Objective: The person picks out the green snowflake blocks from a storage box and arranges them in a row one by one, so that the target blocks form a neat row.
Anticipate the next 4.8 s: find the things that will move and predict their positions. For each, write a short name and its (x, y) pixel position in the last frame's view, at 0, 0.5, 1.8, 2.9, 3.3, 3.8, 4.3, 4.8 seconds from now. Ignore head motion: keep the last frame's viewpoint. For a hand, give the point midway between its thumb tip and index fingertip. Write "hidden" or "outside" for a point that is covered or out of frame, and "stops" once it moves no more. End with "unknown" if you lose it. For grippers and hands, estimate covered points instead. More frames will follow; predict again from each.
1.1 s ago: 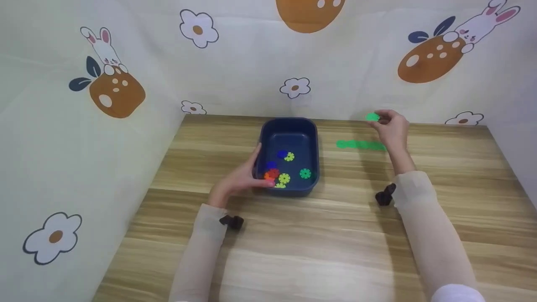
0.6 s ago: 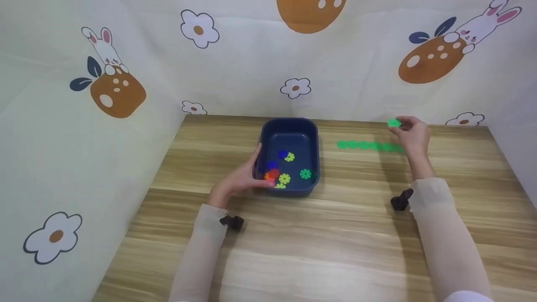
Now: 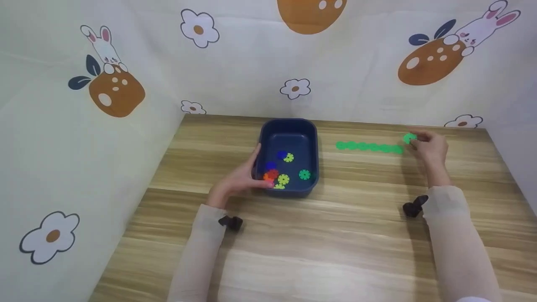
green snowflake block: (409, 138) (413, 145) (410, 150) hidden hidden (410, 149) stops
right hand: (408, 139) (411, 147) (413, 148) (389, 137) (372, 135) (350, 135) (328, 138) (308, 143)

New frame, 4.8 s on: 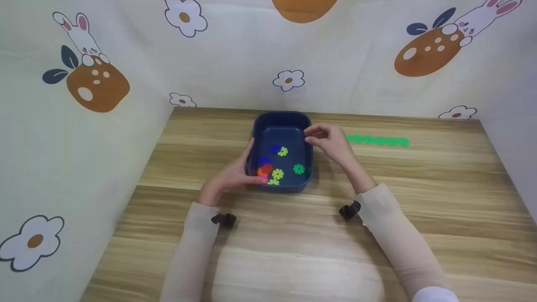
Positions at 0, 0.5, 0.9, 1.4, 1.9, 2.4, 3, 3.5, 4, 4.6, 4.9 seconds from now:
green snowflake block: (299, 169) (299, 169) (294, 172) (288, 176) (282, 179) (271, 181) (272, 169) (287, 149) (318, 133) (364, 121) (383, 120)
right hand: (302, 138) (286, 147) (270, 164) (270, 177) (280, 178) (273, 181) (269, 164) (287, 147) (319, 131) (365, 120) (384, 119)

